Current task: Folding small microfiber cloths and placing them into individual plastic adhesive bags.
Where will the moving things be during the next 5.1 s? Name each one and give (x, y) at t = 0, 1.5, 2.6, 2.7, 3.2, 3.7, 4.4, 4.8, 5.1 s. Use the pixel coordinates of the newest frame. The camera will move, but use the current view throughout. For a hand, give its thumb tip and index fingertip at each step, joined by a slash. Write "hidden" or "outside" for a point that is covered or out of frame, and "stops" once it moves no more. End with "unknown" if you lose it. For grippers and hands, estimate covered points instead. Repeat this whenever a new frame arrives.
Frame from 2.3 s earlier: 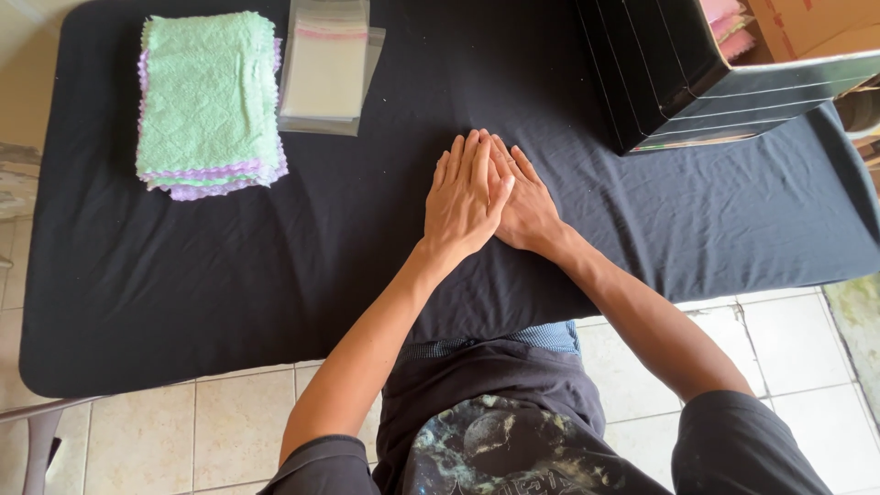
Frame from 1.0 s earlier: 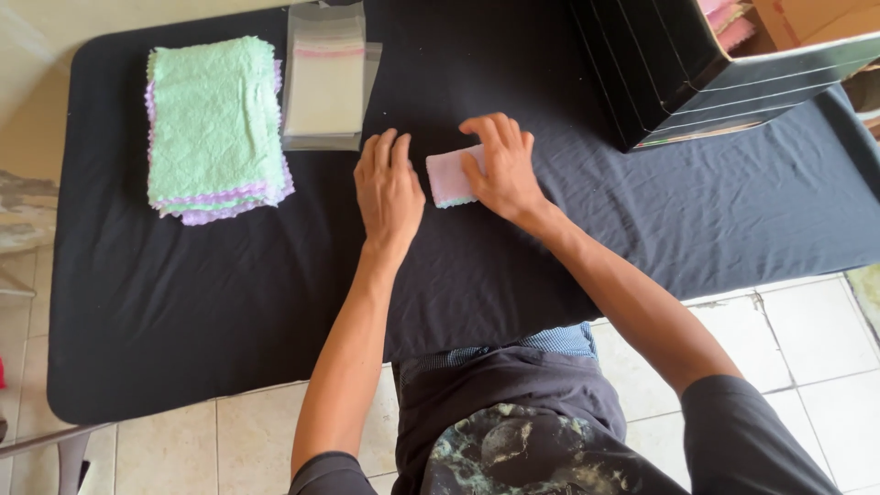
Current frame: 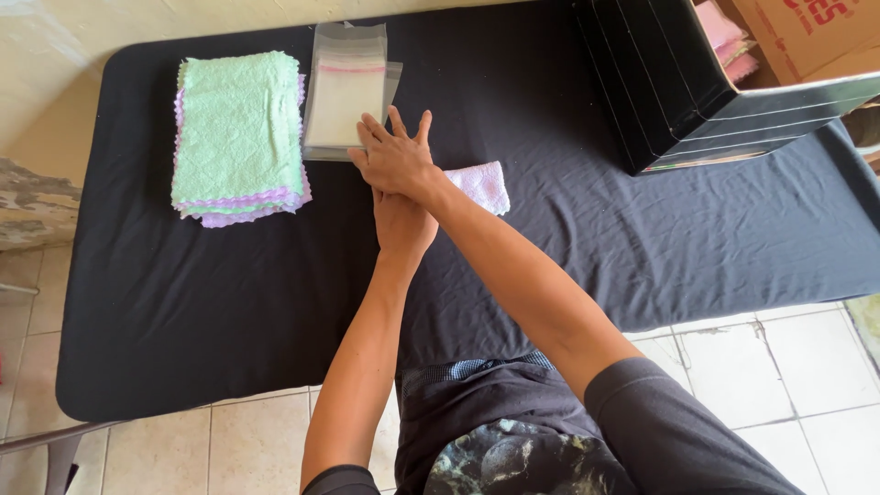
clear plastic adhesive bag: (345, 88) (486, 124) (438, 133) (438, 133) (441, 138) (435, 145) (426, 157) stops
left hand: (420, 183)/(420, 149) (481, 137)/(487, 140) (399, 122)/(417, 99) (398, 123)/(414, 96) (409, 126)/(423, 102) (416, 129)/(426, 95) (377, 126)/(390, 97) (378, 125)/(381, 91) (383, 122)/(375, 90)
right hand: (352, 147)/(360, 126) (521, 117)/(526, 75) (475, 174)/(481, 125) (474, 175)/(479, 135) (492, 148)/(475, 153) (469, 171)/(465, 167) (473, 187)/(457, 187) (468, 193)/(445, 167) (469, 194)/(442, 165)

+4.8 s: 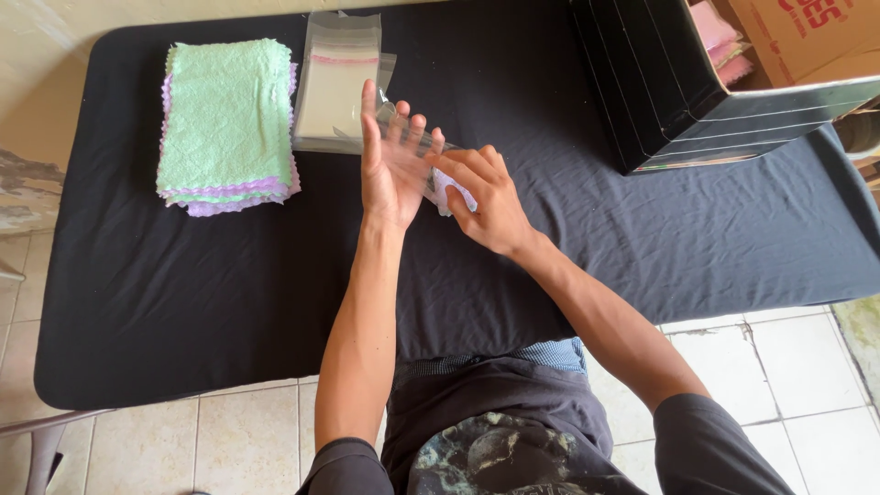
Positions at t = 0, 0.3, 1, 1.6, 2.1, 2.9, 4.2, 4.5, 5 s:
clear plastic adhesive bag: (410, 150) (407, 146) (406, 143) (409, 149) (406, 146) (406, 145) (385, 148) (380, 145) (393, 147)
left hand: (362, 112)/(368, 79) (367, 110)/(361, 77) (349, 111)/(354, 81) (365, 116)/(365, 81) (361, 113)/(362, 82) (362, 115)/(362, 81) (322, 118)/(332, 80) (316, 118)/(322, 80) (338, 120)/(330, 72)
right hand: (454, 185)/(430, 158) (455, 187)/(428, 156) (468, 176)/(441, 162) (450, 193)/(420, 153) (466, 186)/(427, 156) (458, 190)/(429, 145) (474, 193)/(468, 161) (475, 190)/(476, 173) (453, 187)/(455, 148)

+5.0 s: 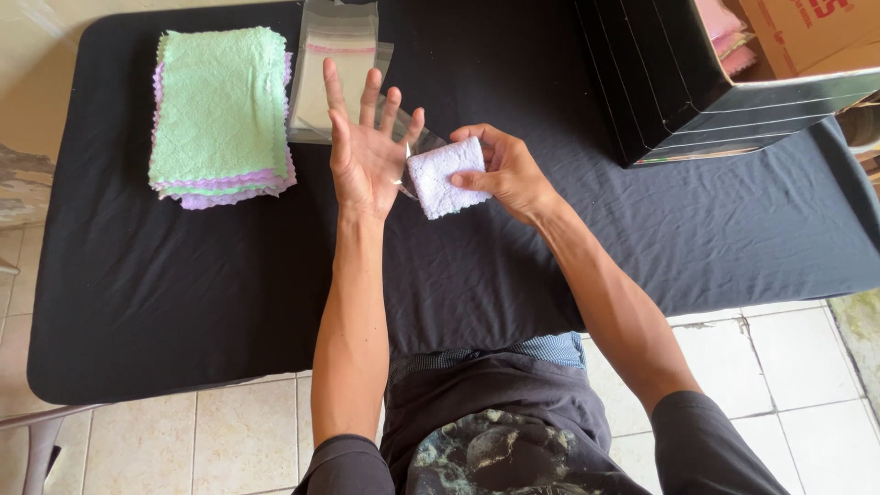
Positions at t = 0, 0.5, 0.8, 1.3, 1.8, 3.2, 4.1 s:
folded lilac microfiber cloth: (448, 177) (446, 175) (445, 181) (455, 161) (453, 167) (458, 166) (438, 150)
clear plastic adhesive bag: (390, 140) (385, 130) (386, 123) (404, 99) (408, 97) (419, 108) (413, 116)
left hand: (334, 113)/(326, 63) (349, 114)/(345, 60) (348, 113)/(349, 62) (427, 125)/(397, 65) (442, 142)/(407, 65) (449, 133)/(420, 85) (426, 134)/(402, 90)
right hand: (452, 182)/(454, 141) (452, 176)/(450, 129) (447, 177)/(441, 150) (457, 159)/(470, 111) (463, 150)/(459, 147) (463, 147)/(470, 147) (456, 180)/(448, 143)

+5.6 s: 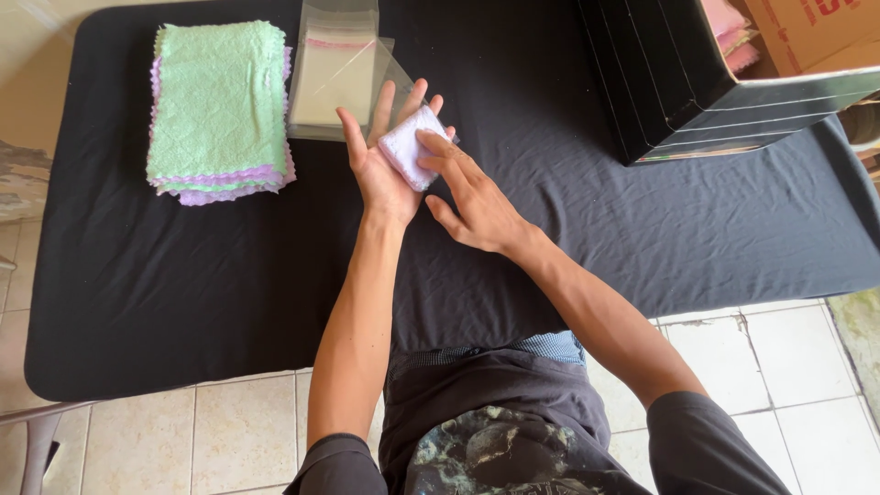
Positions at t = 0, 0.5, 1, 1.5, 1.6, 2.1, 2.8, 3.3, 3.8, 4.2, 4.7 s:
folded lilac microfiber cloth: (415, 147) (416, 143) (422, 136) (403, 137) (403, 138) (410, 136) (420, 117) (419, 110) (413, 108) (414, 108) (395, 112)
clear plastic adhesive bag: (396, 115) (397, 109) (404, 110) (388, 114) (388, 114) (390, 112) (424, 121) (428, 121) (423, 120) (425, 121) (412, 125)
left hand: (337, 113)/(391, 79) (359, 110)/(408, 83) (363, 106)/(415, 80) (360, 110)/(391, 77) (360, 110)/(393, 75) (369, 113)/(402, 72) (416, 119)/(452, 90) (428, 123)/(466, 97) (406, 115)/(453, 93) (416, 117)/(461, 98) (384, 108)/(410, 97)
right hand: (427, 197)/(420, 165) (424, 207)/(413, 144) (434, 203)/(418, 133) (424, 217)/(405, 157) (424, 216)/(407, 155) (426, 208)/(410, 148) (439, 195)/(418, 132) (443, 184)/(424, 125) (435, 199)/(415, 138) (436, 194)/(416, 136) (450, 189)/(418, 150)

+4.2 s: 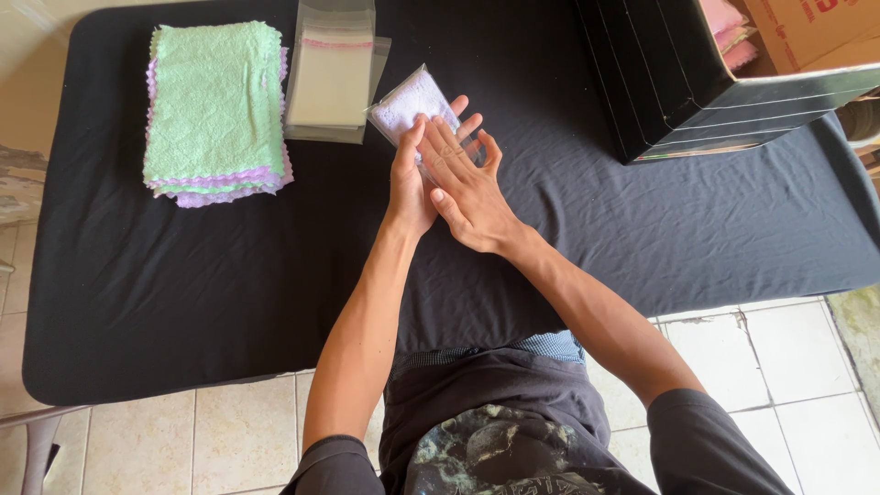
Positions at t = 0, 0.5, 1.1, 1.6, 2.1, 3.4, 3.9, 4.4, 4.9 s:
folded lilac microfiber cloth: (413, 107) (393, 112) (372, 101) (422, 94) (467, 120) (463, 156) (466, 160) (461, 155) (475, 107)
clear plastic adhesive bag: (424, 121) (411, 124) (400, 98) (443, 72) (472, 85) (466, 126) (468, 144) (463, 151) (475, 100)
left hand: (414, 117)/(459, 97) (382, 108)/(408, 97) (385, 105)/(379, 105) (406, 109)/(413, 101) (448, 121)/(448, 114) (435, 128)/(443, 117) (435, 135)/(441, 120) (418, 136)/(439, 125) (451, 130)/(456, 130)
right hand: (435, 194)/(415, 136) (448, 189)/(416, 150) (437, 190)/(412, 143) (475, 142)/(481, 88) (483, 119)/(484, 121) (496, 117)/(491, 117) (497, 121)/(491, 115) (509, 135)/(488, 122) (507, 116)/(501, 103)

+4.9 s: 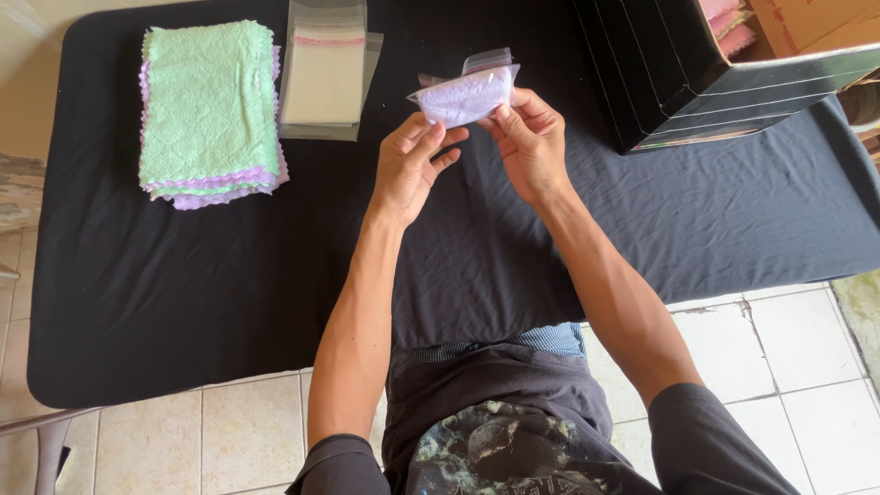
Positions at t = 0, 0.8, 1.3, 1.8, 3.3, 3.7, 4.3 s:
folded lilac microfiber cloth: (465, 99) (456, 145) (441, 130) (461, 154) outside hidden hidden
clear plastic adhesive bag: (465, 92) (456, 141) (438, 126) (461, 151) outside hidden hidden
left hand: (441, 123)/(447, 123) (476, 137)/(466, 136) (447, 123)/(444, 122) (447, 133)/(433, 98) (420, 121)/(409, 100) (427, 126)/(415, 103) (429, 129)/(419, 105)
right hand: (498, 108)/(491, 94) (477, 114)/(467, 111) (446, 147)/(448, 129) (470, 151)/(459, 131) (615, 12)/(585, 14) outside outside

